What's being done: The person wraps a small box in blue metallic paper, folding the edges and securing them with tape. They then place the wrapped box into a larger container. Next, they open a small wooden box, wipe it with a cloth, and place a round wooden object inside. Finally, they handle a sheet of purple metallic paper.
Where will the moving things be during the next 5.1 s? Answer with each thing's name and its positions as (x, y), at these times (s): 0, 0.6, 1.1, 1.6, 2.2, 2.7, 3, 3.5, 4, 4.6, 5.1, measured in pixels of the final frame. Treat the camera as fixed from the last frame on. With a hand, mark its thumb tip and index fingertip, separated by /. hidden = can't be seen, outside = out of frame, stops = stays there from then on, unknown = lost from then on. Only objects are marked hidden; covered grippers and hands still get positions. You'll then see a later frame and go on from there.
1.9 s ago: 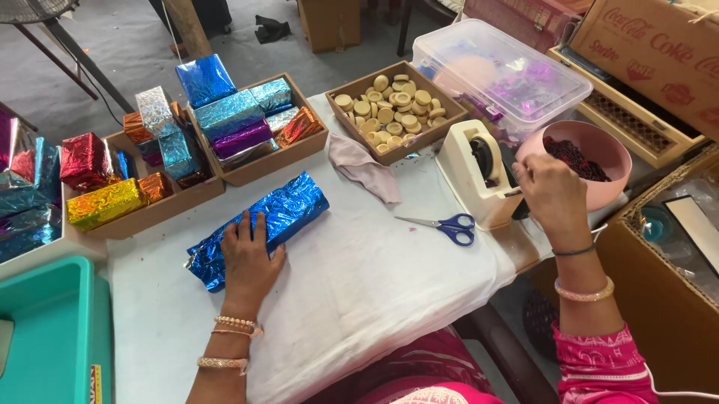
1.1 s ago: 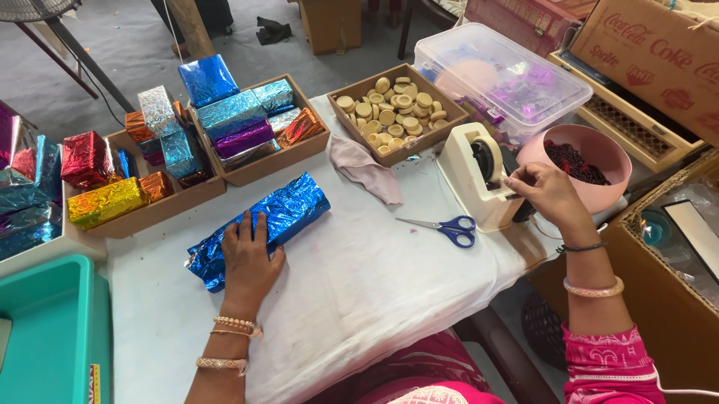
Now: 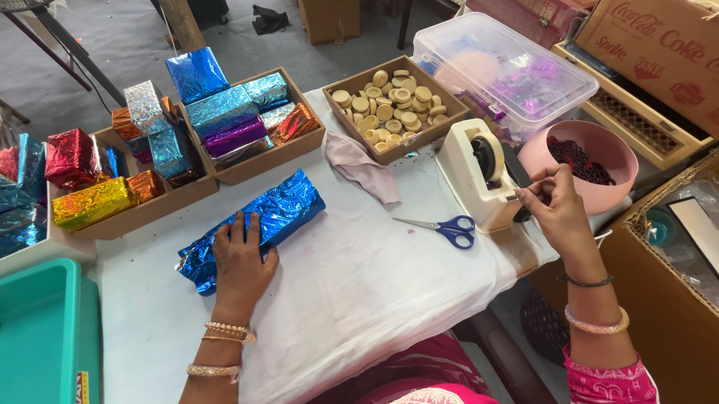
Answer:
strip of clear tape: (526, 190) (499, 230) (507, 233) (486, 237) (288, 189) (255, 209) (252, 211) (253, 207) hidden hidden hidden
right hand: (519, 192)/(535, 183) (515, 208)/(522, 209) (522, 211)/(527, 215) (495, 227)/(504, 228) (293, 199)/(302, 197) (256, 205)/(258, 204) (256, 209)/(255, 206) (256, 202)/(257, 199) (262, 195)/(262, 186) (274, 200)/(270, 201) (274, 174)/(282, 169)

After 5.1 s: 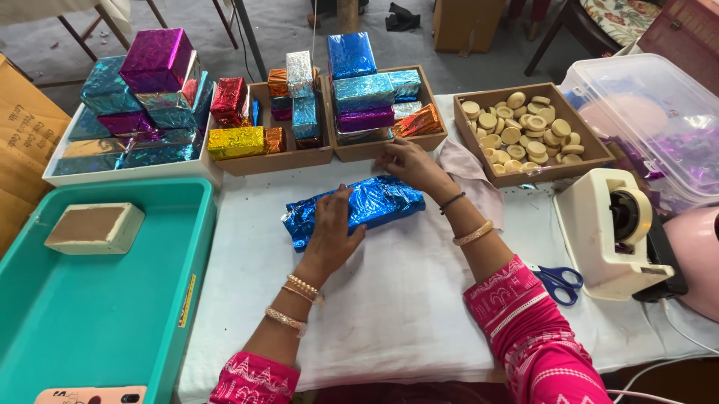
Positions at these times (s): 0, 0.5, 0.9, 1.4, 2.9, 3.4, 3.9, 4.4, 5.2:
box wrapped in blue metallic paper: (354, 209) (349, 211) (348, 213) (353, 206) (360, 184) (363, 187) stops
left hand: (364, 228)/(351, 189) (364, 218)/(350, 197) (365, 211)/(352, 193) (367, 233)/(355, 191) (363, 176)/(352, 162) (363, 174)/(358, 162) (371, 174)/(365, 159) (368, 162)/(360, 154) (351, 149)/(352, 150)
right hand: (380, 163)/(387, 161) (373, 184)/(365, 182) (375, 191)/(367, 192) (388, 178)/(385, 180) (380, 202)/(374, 178) (371, 175)/(373, 144) (385, 148)/(391, 128) (379, 167)/(378, 137) (368, 170)/(370, 157)

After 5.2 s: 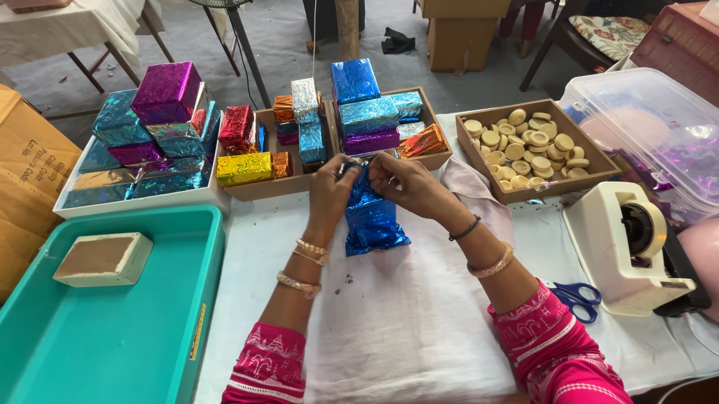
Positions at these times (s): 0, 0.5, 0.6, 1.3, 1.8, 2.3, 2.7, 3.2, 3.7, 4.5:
left hand: (357, 168)/(358, 169) (362, 192)/(335, 189) (353, 180)/(338, 184) (349, 167)/(351, 163) (356, 176)/(351, 167) (355, 172)/(356, 164) (356, 159)/(344, 160) (359, 196)/(349, 186) (363, 194)/(364, 183) (382, 214)/(376, 185)
right hand: (376, 189)/(377, 176) (379, 191)/(372, 178) (380, 193)/(371, 178) (381, 194)/(369, 191) (378, 193)/(362, 190) (378, 194)/(356, 189) (376, 195)/(354, 187) (378, 193)/(361, 182) (381, 191)/(368, 167) (381, 177)/(377, 159)

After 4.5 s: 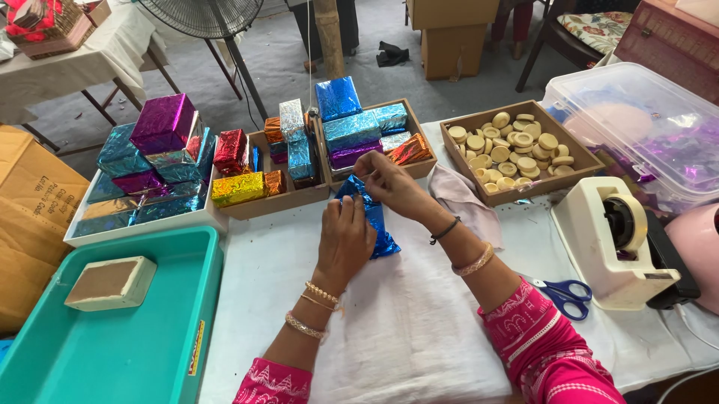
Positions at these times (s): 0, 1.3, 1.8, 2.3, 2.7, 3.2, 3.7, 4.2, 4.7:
left hand: (366, 222)/(358, 195) (373, 228)/(356, 197) (374, 228)/(356, 197) (372, 225)/(357, 197) (371, 224)/(357, 195) (368, 222)/(358, 196) (336, 196)/(328, 182) (344, 195)/(344, 187) (343, 199)/(347, 191)
right hand: (363, 187)/(358, 170) (353, 179)/(344, 170) (345, 185)/(341, 163) (343, 191)/(342, 160) (346, 174)/(348, 157) (354, 186)/(356, 160) (359, 190)/(356, 169) (364, 188)/(366, 182) (366, 198)/(365, 191)

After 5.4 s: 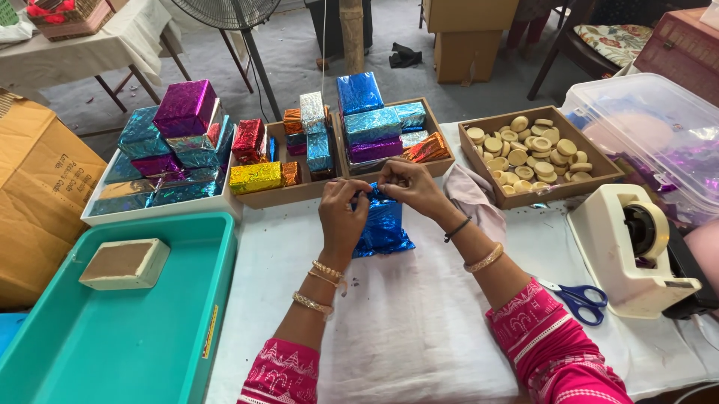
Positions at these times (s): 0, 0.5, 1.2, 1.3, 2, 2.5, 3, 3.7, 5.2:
left hand: (365, 194)/(368, 189) (369, 193)/(367, 184) (365, 202)/(367, 196) (365, 203)/(367, 198) (363, 205)/(368, 182) (366, 221)/(371, 193) (359, 223)/(366, 193) stops
right hand: (385, 188)/(383, 186) (380, 191)/(380, 185) (381, 197)/(381, 192) (382, 199)/(379, 194) (391, 213)/(383, 204) (388, 207)/(383, 200) (388, 215)/(375, 201) (464, 224)/(466, 203) (663, 256)/(667, 259)

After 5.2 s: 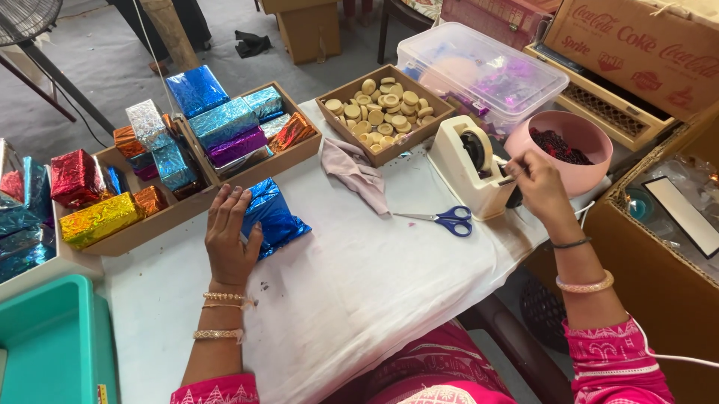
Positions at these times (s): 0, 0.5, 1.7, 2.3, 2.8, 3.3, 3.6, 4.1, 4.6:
strip of clear tape: hidden (515, 182) (321, 180) (263, 160) (263, 164) (264, 190) (267, 190) hidden hidden
left hand: (255, 222)/(249, 192) (254, 222)/(248, 192) (256, 221)/(250, 190) (260, 225)/(247, 191) (258, 224)/(249, 202) (259, 224)/(251, 204) (259, 224)/(249, 202) (263, 224)/(251, 190) (259, 218)/(231, 182)
right hand: (508, 166)/(511, 168) (509, 182)/(521, 174) (331, 196)/(339, 191) (258, 186)/(267, 180) (260, 190)/(267, 181) (263, 196)/(267, 172) (270, 198)/(265, 176) (255, 186)/(271, 178) (263, 163)/(279, 189)

